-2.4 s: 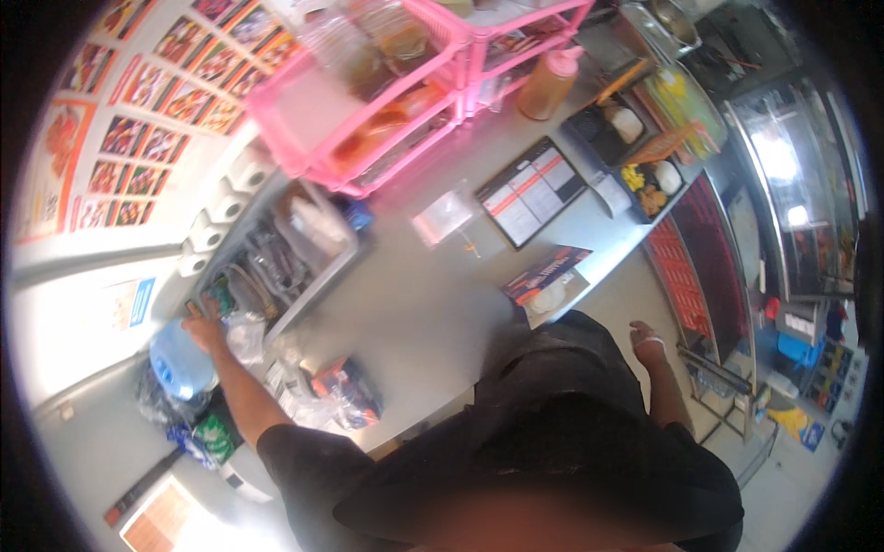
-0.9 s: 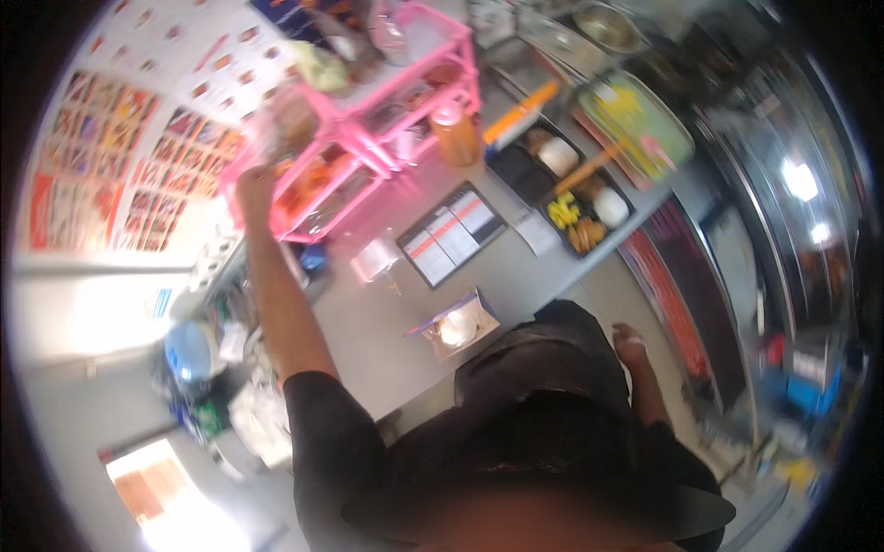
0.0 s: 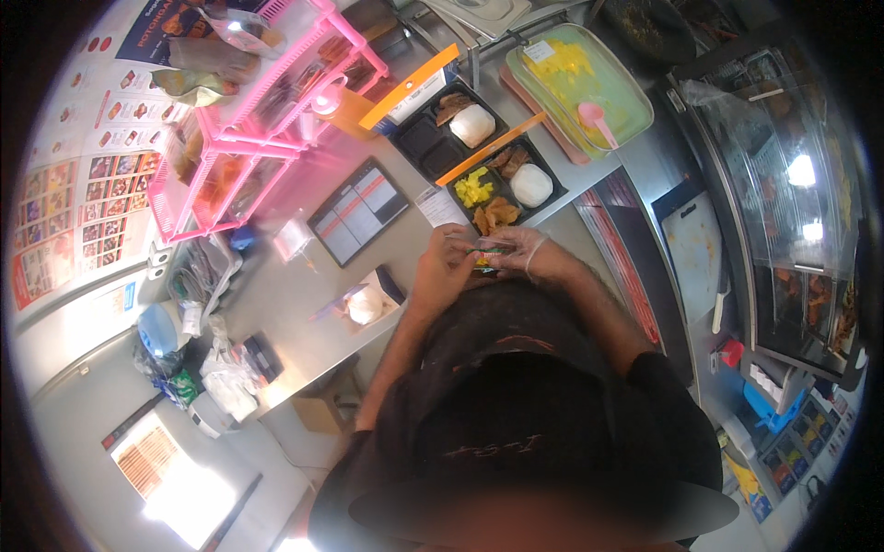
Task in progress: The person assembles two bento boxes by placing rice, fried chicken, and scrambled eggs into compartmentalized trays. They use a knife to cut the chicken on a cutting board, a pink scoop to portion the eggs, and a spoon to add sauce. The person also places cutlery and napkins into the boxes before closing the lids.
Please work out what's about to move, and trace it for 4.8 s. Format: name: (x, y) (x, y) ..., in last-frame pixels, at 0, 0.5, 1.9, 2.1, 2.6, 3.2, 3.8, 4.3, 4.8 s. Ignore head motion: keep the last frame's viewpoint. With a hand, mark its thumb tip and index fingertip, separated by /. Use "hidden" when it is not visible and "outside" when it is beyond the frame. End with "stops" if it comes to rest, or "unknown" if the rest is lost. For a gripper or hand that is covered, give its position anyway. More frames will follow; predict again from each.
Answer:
small clear bag of brown sauce: (477, 246) (498, 169) hidden hidden hidden hidden hidden hidden hidden
small clear bag of brown sauce: hidden hidden (194, 143) (197, 137) (153, 189) (328, 300) (350, 299) (343, 294) (362, 304)
green and orange sauce sachet: (486, 257) (487, 172) hidden hidden hidden hidden hidden hidden (485, 185)
left hand: (476, 256)/(463, 230) (444, 276)/(439, 259) (192, 157)/(194, 161) (202, 155)/(200, 154) (167, 196)/(148, 190) (180, 289)/(173, 287) (187, 280)/(184, 276) (183, 289)/(183, 289) (179, 299)/(181, 300)
right hand: (487, 261)/(480, 248) (494, 173)/(495, 160) (441, 264)/(438, 246) (431, 266)/(429, 247) (369, 251)/(359, 229) (328, 304)/(327, 294) (347, 303)/(347, 296) (348, 301)/(347, 295) (364, 310)/(362, 302)

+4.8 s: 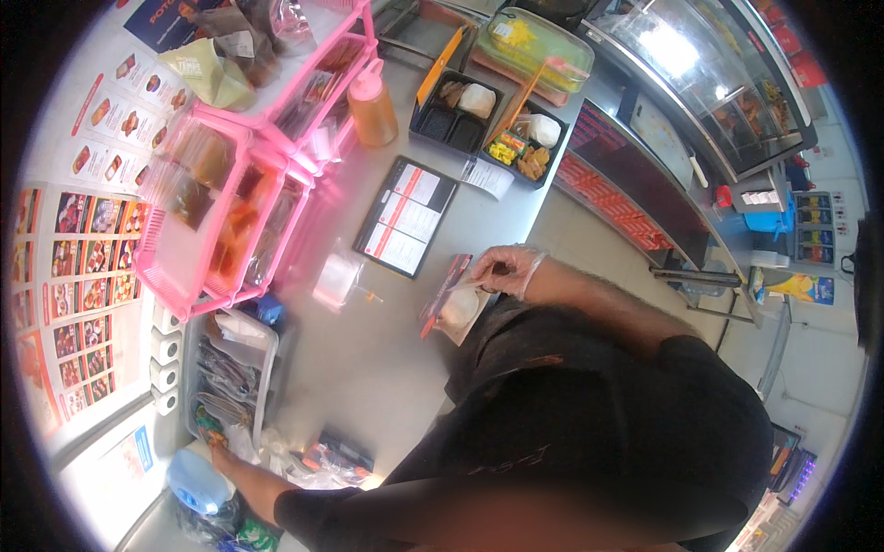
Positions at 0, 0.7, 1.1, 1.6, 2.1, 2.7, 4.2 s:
pink plastic scoop: (559, 65) (559, 65) (559, 65) (559, 65) (559, 65) (525, 58) hidden
small clear bag of brown sauce: (477, 280) (458, 276) (478, 119) hidden hidden hidden hidden
orange sauce sachet: (214, 436) (367, 304) (476, 113) (429, 124) (443, 108) stops
left hand: (203, 439)/(205, 440) (363, 316)/(353, 311) (510, 199)/(478, 182) (550, 214)/(528, 203) (542, 203)/(524, 192) (551, 183)/(538, 169) (549, 195)/(534, 182)
right hand: (482, 284)/(474, 279) (461, 274)/(453, 271) (485, 118)/(472, 115) (442, 124)/(437, 124) (538, 52)/(536, 51) (531, 76)/(519, 62) (513, 60)/(505, 51)

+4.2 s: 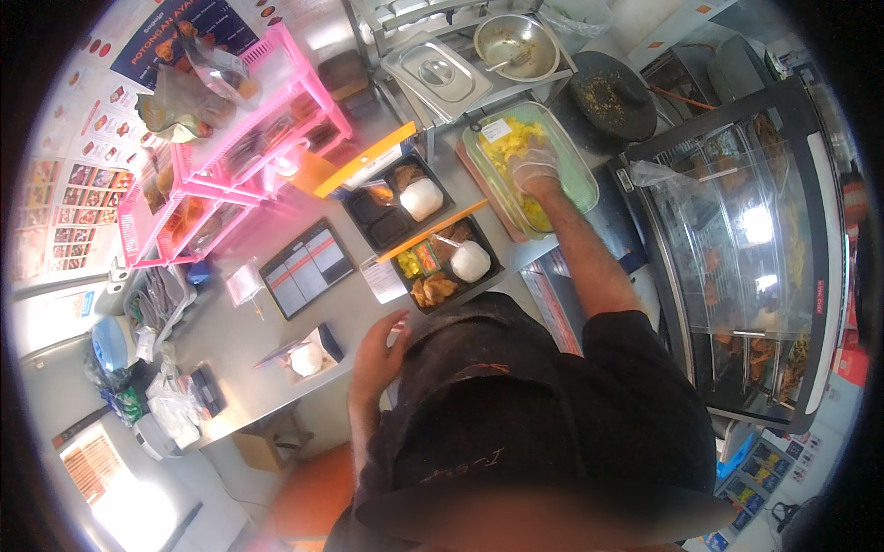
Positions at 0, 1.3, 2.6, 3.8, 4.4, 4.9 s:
pink plastic scoop: hidden hidden hidden (533, 198) (447, 179) (367, 190)
portion of scrambled egg: hidden hidden hidden (535, 198) (455, 173) (372, 208)
left hand: (407, 334)/(405, 313) (405, 327)/(402, 307) (405, 332)/(402, 312) (397, 333)/(391, 313) (397, 325)/(392, 305) (393, 344)/(385, 329)
right hand: (515, 162)/(516, 148) (531, 195)/(536, 192) (538, 196)/(539, 191) (531, 206)/(524, 187) (458, 198)/(441, 163) (373, 197)/(374, 193)

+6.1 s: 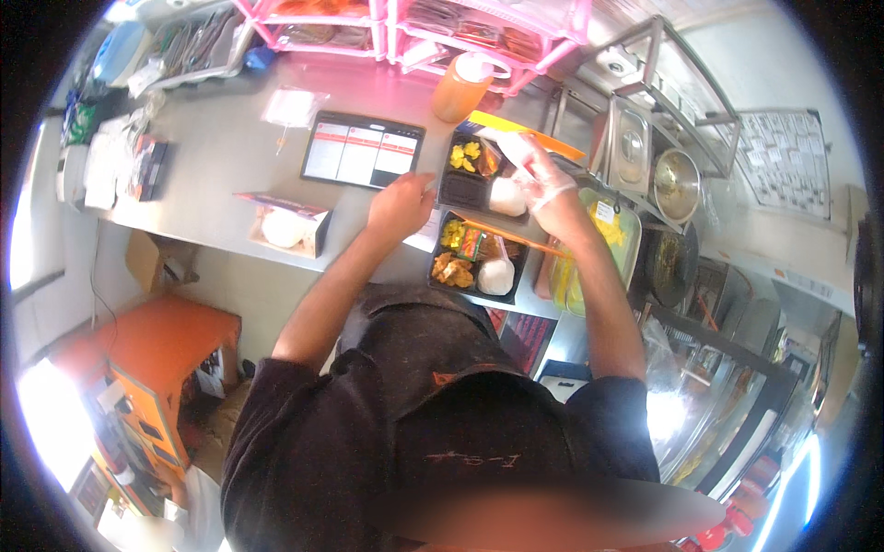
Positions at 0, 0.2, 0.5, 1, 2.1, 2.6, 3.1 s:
pink plastic scoop: (514, 146) (610, 208) (594, 300) (595, 275) (603, 278) stops
left hand: (431, 192)/(431, 176) (448, 171)/(444, 156) (451, 170)/(456, 154) (400, 209)/(411, 191) (381, 261)/(389, 246) stops
right hand: (528, 179)/(525, 138) (601, 237)/(611, 206) (593, 305)/(598, 294) (570, 286)/(577, 276) (574, 267)/(574, 265) (581, 275)/(581, 266) (502, 185)/(495, 171)

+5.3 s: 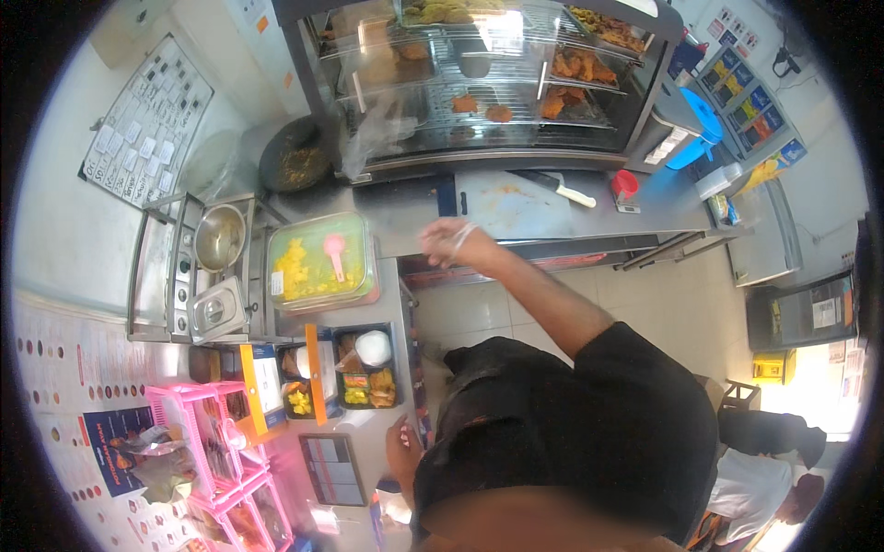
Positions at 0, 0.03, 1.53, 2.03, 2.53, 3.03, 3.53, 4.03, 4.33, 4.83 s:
white-handled knife: (555, 185) (555, 185) (555, 185) (555, 185) (555, 185) (537, 180) (524, 184) (513, 195) (511, 202) (504, 202)
fried chicken cutlet: hidden hidden hidden (551, 168) (501, 215) (503, 215) (503, 216) (507, 204) stops
left hand: (407, 430)/(403, 420) (410, 428)/(406, 417) (467, 281)/(463, 272) (485, 236)/(477, 228) (495, 235)/(483, 220) (504, 235)/(485, 225) (500, 240)/(485, 227) (484, 221)/(479, 189) (487, 223)/(480, 193) (480, 226)/(469, 198)
right hand: (418, 245)/(418, 237) (434, 238)/(434, 233) (553, 28)/(550, 21) (558, 169)/(555, 172) (502, 211)/(501, 205) (557, 206)/(543, 190) (551, 215)/(540, 201) (540, 218)/(529, 213) (537, 223)/(528, 217) (529, 220)/(518, 215)

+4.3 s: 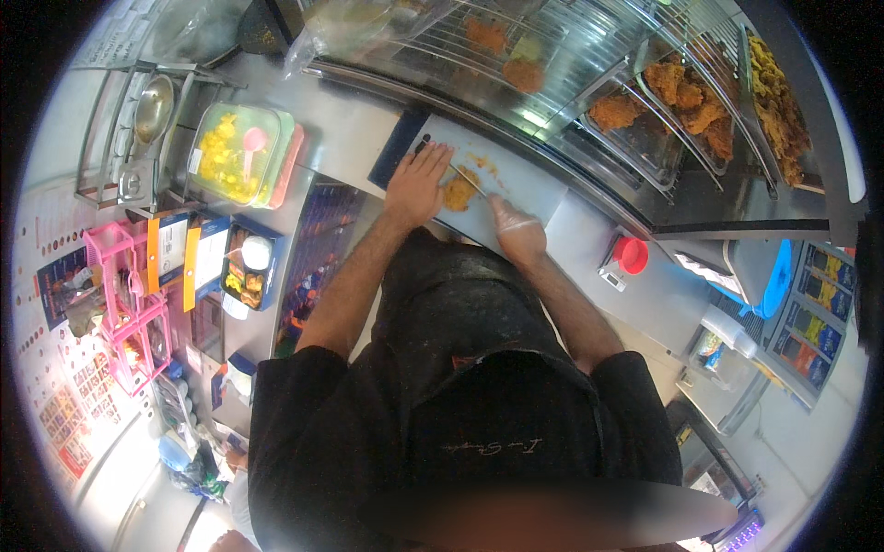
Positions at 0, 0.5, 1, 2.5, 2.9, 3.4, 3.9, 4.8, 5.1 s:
white-handled knife: (472, 184) (464, 178) (461, 172) (461, 192) (455, 202) (445, 171) hidden hidden hidden
fried chicken cutlet: (460, 189) (460, 189) (460, 189) (460, 189) (460, 189) (460, 189) (460, 189) (466, 149) (173, 217)
left hand: (436, 184)/(450, 147) (427, 182)/(436, 143) (444, 198)/(427, 154) (441, 209)/(443, 163) (435, 224)/(436, 171) (432, 208)/(422, 160) (382, 302)/(376, 287) (268, 322)/(257, 316) (220, 283)/(211, 277)
right hand: (501, 216)/(496, 203) (494, 206)/(486, 193) (495, 207)/(493, 201) (490, 215)/(482, 199) (485, 225)/(479, 213) (483, 209)/(483, 198) (529, 190)/(540, 164) (477, 149)/(480, 133) (223, 192)/(216, 170)

